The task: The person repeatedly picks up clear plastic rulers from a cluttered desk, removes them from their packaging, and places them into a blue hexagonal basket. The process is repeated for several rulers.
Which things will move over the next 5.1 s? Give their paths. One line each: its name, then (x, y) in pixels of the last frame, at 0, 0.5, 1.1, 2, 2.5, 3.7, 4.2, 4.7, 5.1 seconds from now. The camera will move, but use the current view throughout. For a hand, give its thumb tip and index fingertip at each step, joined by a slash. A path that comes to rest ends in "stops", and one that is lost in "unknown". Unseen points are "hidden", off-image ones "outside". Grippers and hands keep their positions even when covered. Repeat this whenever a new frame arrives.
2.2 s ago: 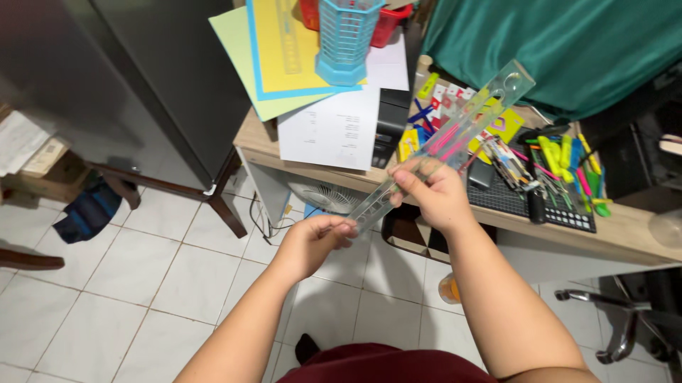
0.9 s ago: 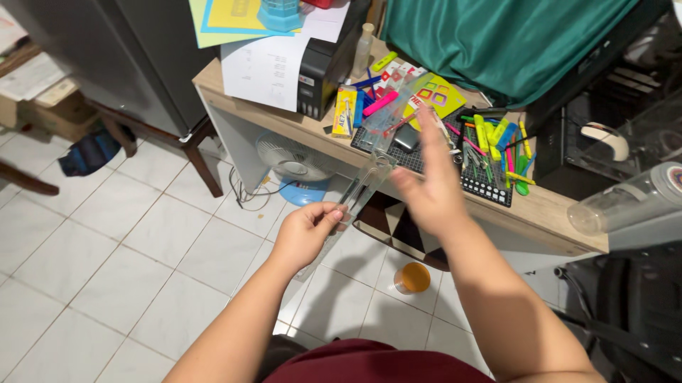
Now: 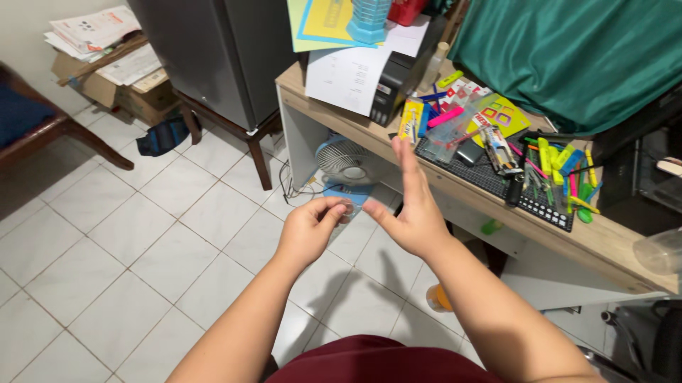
clear plastic ruler: (341, 216) (211, 260) (244, 204) (404, 82) (440, 1) outside outside outside outside
left hand: (342, 209)/(348, 205) (209, 200)/(223, 194) (146, 173)/(176, 165) (387, 139)/(392, 135) (381, 63)/(385, 62) (378, 1)/outside (381, 5)/outside (375, 6)/outside (370, 19)/outside
right hand: (363, 212)/(399, 144) (234, 261)/(245, 217) (253, 217)/(253, 208) (407, 89)/(398, 88) (426, 20)/(424, 19) outside outside outside (429, 13)/(441, 11)

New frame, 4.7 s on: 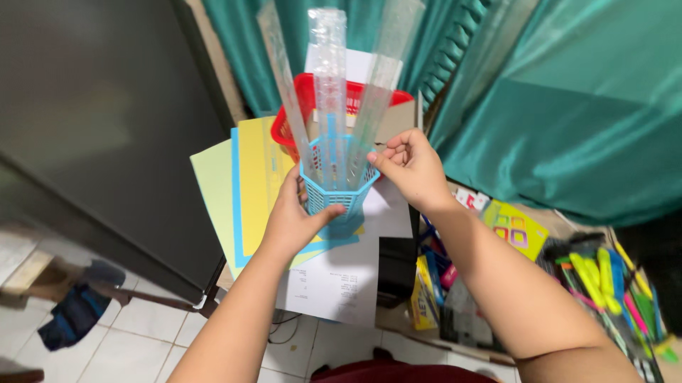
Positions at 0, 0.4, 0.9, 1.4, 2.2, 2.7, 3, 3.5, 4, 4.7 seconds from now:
clear plastic ruler: (376, 90) (370, 114) (370, 114) hidden hidden hidden hidden hidden hidden hidden
clear plastic ruler with blue print: hidden hidden hidden (467, 260) (467, 260) (466, 256) (464, 263) (465, 260) (486, 244) (439, 265)
left hand: (345, 208)/(309, 160) (340, 219)/(298, 176) (405, 289)/(356, 253) (547, 356)/(501, 307) (487, 275)/(458, 251) (488, 278)/(458, 262) (491, 285)/(461, 272) (487, 287)/(453, 272) (535, 257)/(517, 249) (478, 254)/(469, 240)
right hand: (373, 157)/(389, 146) (420, 192)/(432, 182) (584, 290)/(589, 278) outside (514, 252)/(515, 240) (488, 249)/(470, 228) (492, 252)/(474, 237) (500, 250)/(497, 241) (533, 260)/(521, 257) (556, 273)/(544, 273)

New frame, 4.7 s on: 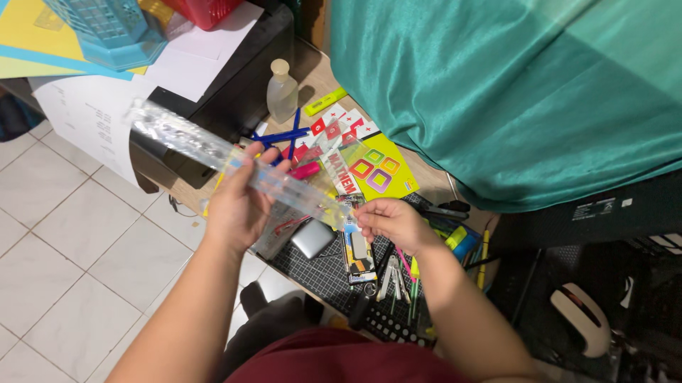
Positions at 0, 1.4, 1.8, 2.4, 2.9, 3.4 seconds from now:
clear plastic ruler with blue print: (243, 167) (29, 267) (120, 277) (256, 354) (329, 371) (395, 376)
left hand: (247, 159)/(260, 144) outside (74, 291)/(97, 293) outside/(261, 380) outside outside
right hand: (365, 218)/(357, 214) (138, 306)/(143, 301) (171, 308)/(175, 287) (313, 346)/(315, 333) (400, 374)/(397, 368) (523, 377)/(513, 373)

